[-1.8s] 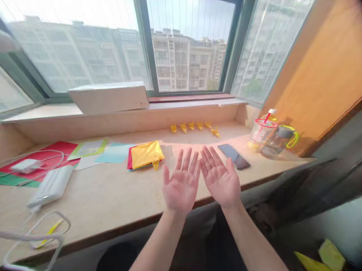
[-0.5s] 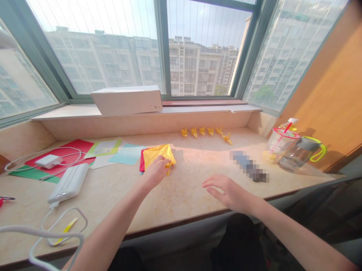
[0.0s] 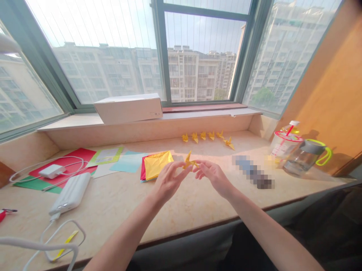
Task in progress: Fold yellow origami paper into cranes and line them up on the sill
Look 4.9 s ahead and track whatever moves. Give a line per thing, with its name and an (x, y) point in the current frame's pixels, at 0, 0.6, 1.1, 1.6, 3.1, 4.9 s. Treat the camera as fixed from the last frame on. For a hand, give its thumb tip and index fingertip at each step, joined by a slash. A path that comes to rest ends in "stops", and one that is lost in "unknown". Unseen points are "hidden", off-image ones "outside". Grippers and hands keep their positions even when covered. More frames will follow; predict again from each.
yellow paper crane: (188, 163) (182, 162) (185, 166) (183, 166) (190, 170) (178, 144)
left hand: (183, 175)/(191, 169) (183, 165)/(182, 169) (185, 169)/(183, 170) (184, 169)/(182, 171) (188, 174)/(184, 174) (215, 162)/(213, 152)
right hand: (200, 165)/(193, 163) (188, 162)/(183, 162) (189, 167)/(188, 167) (191, 168)/(188, 169) unknown

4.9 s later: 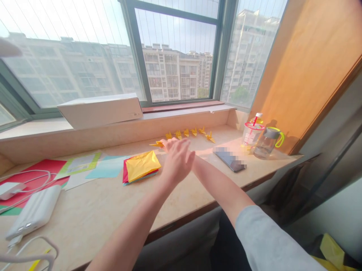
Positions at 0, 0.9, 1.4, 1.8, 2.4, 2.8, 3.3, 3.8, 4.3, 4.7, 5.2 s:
yellow paper crane: (159, 144) (173, 150) (165, 162) (164, 164) (165, 164) (167, 164) (166, 164) (166, 162) (169, 164) (168, 166) (165, 163)
left hand: (193, 156)/(191, 147) (161, 159)/(161, 153) (164, 165)/(164, 169) (162, 165)/(166, 165) (164, 167)/(165, 164) (166, 168)/(166, 171) (165, 167)/(166, 172) (163, 166)/(165, 162) (166, 168)/(166, 170) (168, 169)/(167, 168) (164, 165)/(164, 162)
right hand: (161, 144)/(161, 148) (170, 155)/(170, 155) (163, 168)/(162, 164) (168, 166)/(165, 162) (168, 170)/(165, 164) (167, 166)/(168, 169) (168, 165)/(167, 162) (168, 164)/(168, 163) (169, 166)/(169, 164) (169, 166)/(168, 163) (170, 164)/(169, 159)

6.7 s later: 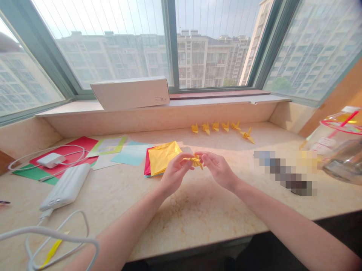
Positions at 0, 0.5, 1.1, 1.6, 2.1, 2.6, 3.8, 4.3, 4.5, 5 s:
yellow paper crane: (196, 161) (199, 161) (200, 159) (201, 157) (204, 155) (200, 151) (198, 156) (204, 162) (205, 163) (198, 154)
left hand: (193, 162)/(194, 159) (198, 164)/(196, 162) (197, 162)/(192, 167) (197, 164)/(196, 170) (197, 164)/(195, 167) (195, 161)/(193, 166) (195, 162)/(195, 165) (201, 171)/(198, 173) (203, 173)/(200, 175) (198, 165)/(196, 168)
right hand: (203, 157)/(196, 156) (201, 158)/(201, 157) (204, 153)/(203, 153) (207, 151)/(206, 150) (213, 147)/(212, 146) (211, 146)/(210, 144) (205, 154)/(202, 152) (207, 152)/(206, 152) (208, 152)/(207, 150) (209, 149)/(208, 147)

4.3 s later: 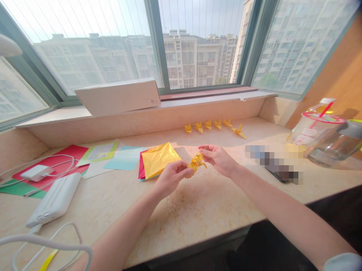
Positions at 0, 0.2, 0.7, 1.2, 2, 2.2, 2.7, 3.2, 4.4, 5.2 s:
yellow paper crane: (197, 162) (198, 162) (191, 154) (190, 162) (187, 172) (186, 171) (180, 159) (189, 160) (194, 160) (225, 135)
left hand: (194, 170)/(192, 173) (196, 172)/(194, 174) (191, 165)/(190, 168) (185, 161)/(182, 153) (185, 162)/(184, 163) (182, 161)/(182, 163) (174, 155)/(172, 155) (175, 157)/(177, 154) (184, 165)/(186, 162) (182, 167)/(183, 172)
right hand: (199, 152)/(198, 151) (200, 151)/(199, 149) (201, 148)/(201, 146) (195, 158)/(193, 159) (191, 165)/(192, 168) (191, 165)/(191, 168) (189, 177)/(185, 167) (198, 154)/(196, 154) (198, 154)/(197, 153) (230, 131)/(227, 131)

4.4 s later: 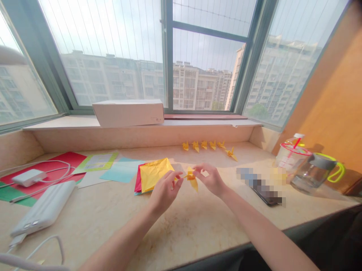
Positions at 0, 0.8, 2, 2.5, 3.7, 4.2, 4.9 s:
yellow paper crane: (191, 177) (220, 157) stops
creased yellow origami sheet: (155, 173) (155, 173) hidden (176, 174) (188, 161) (184, 173) (186, 178)
left hand: (182, 180)/(183, 178) (180, 183)/(180, 188) unknown
right hand: (195, 171)/(194, 171) (224, 153)/(222, 152) (188, 174)/(185, 173) (187, 175)/(186, 182) (198, 164)/(194, 163) (194, 170)/(189, 167) (195, 168)/(194, 157)

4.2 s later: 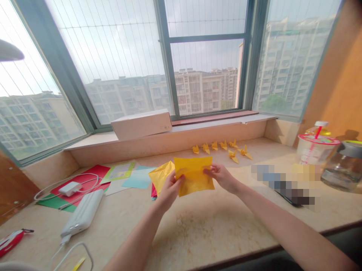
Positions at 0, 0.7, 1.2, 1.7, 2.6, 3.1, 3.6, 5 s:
creased yellow origami sheet: (194, 175) (197, 180) (187, 172) (185, 170) (186, 171) (188, 170) (201, 175) (191, 172)
left hand: (187, 178)/(189, 171) (189, 180)/(188, 174) (185, 173)/(194, 178) (191, 178)/(194, 174) (194, 179)/(197, 185) (193, 179)/(195, 186) (188, 178)/(203, 178) (198, 182)/(196, 178)
right hand: (204, 172)/(200, 169) (205, 169)/(203, 159) (202, 183)/(197, 184) (201, 180)/(198, 179) (202, 172)/(202, 169) (202, 172)/(201, 168) (203, 173)/(203, 172) (203, 173)/(202, 175)

